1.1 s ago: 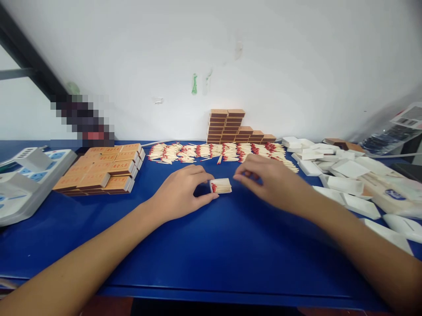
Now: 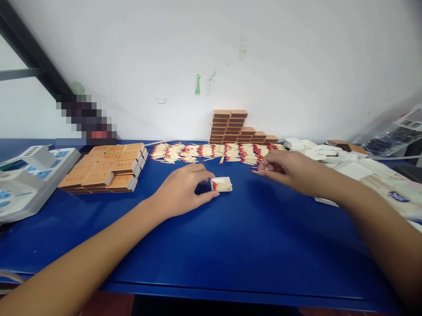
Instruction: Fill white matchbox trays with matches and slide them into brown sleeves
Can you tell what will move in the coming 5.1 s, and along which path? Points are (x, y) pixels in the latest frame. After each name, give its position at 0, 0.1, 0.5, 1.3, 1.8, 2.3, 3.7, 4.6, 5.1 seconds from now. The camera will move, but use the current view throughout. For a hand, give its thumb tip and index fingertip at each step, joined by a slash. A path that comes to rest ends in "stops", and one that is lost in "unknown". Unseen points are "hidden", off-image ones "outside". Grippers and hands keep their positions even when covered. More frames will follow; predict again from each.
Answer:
red-tipped match: (257, 172) (241, 176) (227, 185) hidden hidden hidden hidden hidden hidden
red-tipped match: hidden hidden hidden hidden hidden (265, 171) (228, 188) hidden hidden
left hand: (215, 193)/(215, 181) (217, 194)/(217, 182) (222, 197)/(221, 185) (220, 196)/(219, 185) (220, 196)/(219, 184) (217, 196)/(216, 183) (224, 199)/(223, 186) (216, 195)/(216, 183) (217, 196)/(216, 183)
right hand: (258, 172)/(261, 177) (245, 175)/(247, 180) (235, 183)/(235, 186) (234, 188)/(235, 193) (253, 173)/(256, 177) (265, 170)/(268, 173) (238, 188)/(236, 192) (266, 171)/(269, 175) (261, 171)/(265, 175)

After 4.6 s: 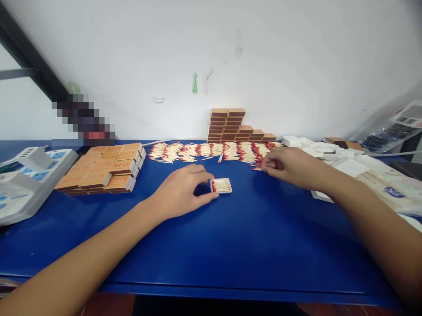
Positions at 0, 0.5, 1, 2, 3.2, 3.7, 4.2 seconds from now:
red-tipped match: (259, 169) (258, 168) (255, 169) (226, 184) hidden hidden hidden
red-tipped match: hidden hidden hidden hidden (254, 172) (228, 184) hidden
right hand: (265, 169)/(267, 173) (260, 170)/(264, 173) (255, 170)/(259, 172) (235, 179)/(237, 183) (253, 170)/(258, 175) (240, 174)/(241, 177) (271, 168)/(277, 171)

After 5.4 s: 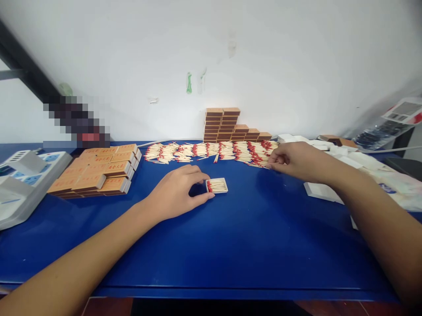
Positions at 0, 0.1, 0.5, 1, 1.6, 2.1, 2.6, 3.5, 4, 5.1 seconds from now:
red-tipped match: hidden hidden (257, 167) (253, 167) (222, 186) (223, 186) hidden hidden hidden hidden
red-tipped match: hidden hidden hidden hidden hidden hidden hidden (238, 174) (232, 187) (222, 187)
right hand: (269, 165)/(276, 168) (269, 166)/(275, 170) (261, 170)/(268, 173) (259, 170)/(261, 172) (230, 182)/(230, 184) (233, 181)/(232, 185) unknown

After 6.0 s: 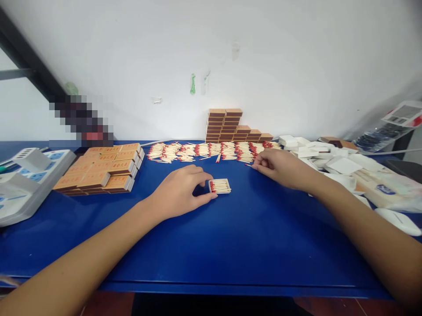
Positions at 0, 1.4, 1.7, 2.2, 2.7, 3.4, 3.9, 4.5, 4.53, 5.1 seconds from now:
red-tipped match: (253, 166) (234, 173) (221, 185) hidden hidden hidden hidden hidden hidden hidden
red-tipped match: hidden hidden hidden hidden hidden (244, 165) (244, 164) (224, 181) stops
right hand: (254, 166)/(257, 170) (239, 172)/(242, 177) (227, 183)/(229, 186) (227, 186)/(231, 190) (254, 162)/(252, 163) (248, 164)/(249, 168) (249, 163)/(250, 166) (230, 178)/(231, 182) (230, 179)/(231, 183) (230, 176)/(228, 178)

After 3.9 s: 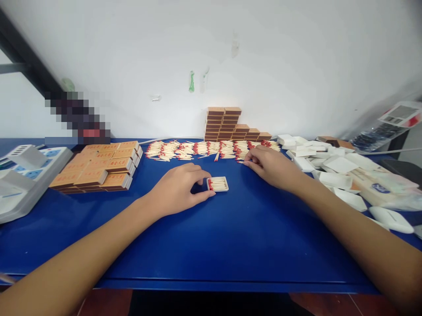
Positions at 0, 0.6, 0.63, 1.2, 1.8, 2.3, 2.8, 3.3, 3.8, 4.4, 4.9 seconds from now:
red-tipped match: (242, 162) (222, 179) (222, 179) (221, 180) hidden hidden hidden hidden hidden hidden hidden
red-tipped match: hidden hidden hidden hidden (218, 164) (220, 170) (222, 171) (224, 173) (217, 181) (218, 183) hidden
right hand: (247, 161)/(248, 164) (228, 176)/(230, 180) (228, 177)/(229, 181) (228, 173)/(226, 176) (226, 166)/(213, 166) (225, 167)/(224, 170) (227, 169)/(229, 172) (228, 168)/(231, 173) (223, 183)/(224, 186) (222, 181)/(224, 183) (225, 178)/(227, 180)

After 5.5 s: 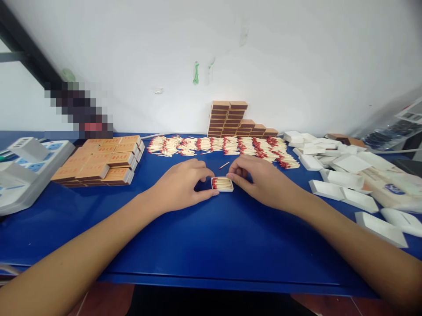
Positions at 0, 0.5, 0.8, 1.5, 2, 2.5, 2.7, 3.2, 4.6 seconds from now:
right hand: (229, 174)/(233, 179) (225, 181)/(226, 184) (223, 183)/(230, 187) (224, 182)/(219, 181) (224, 184)/(217, 187) (225, 182)/(223, 184) (225, 180)/(227, 184) (249, 152)/(254, 160) (276, 125)/(279, 128)

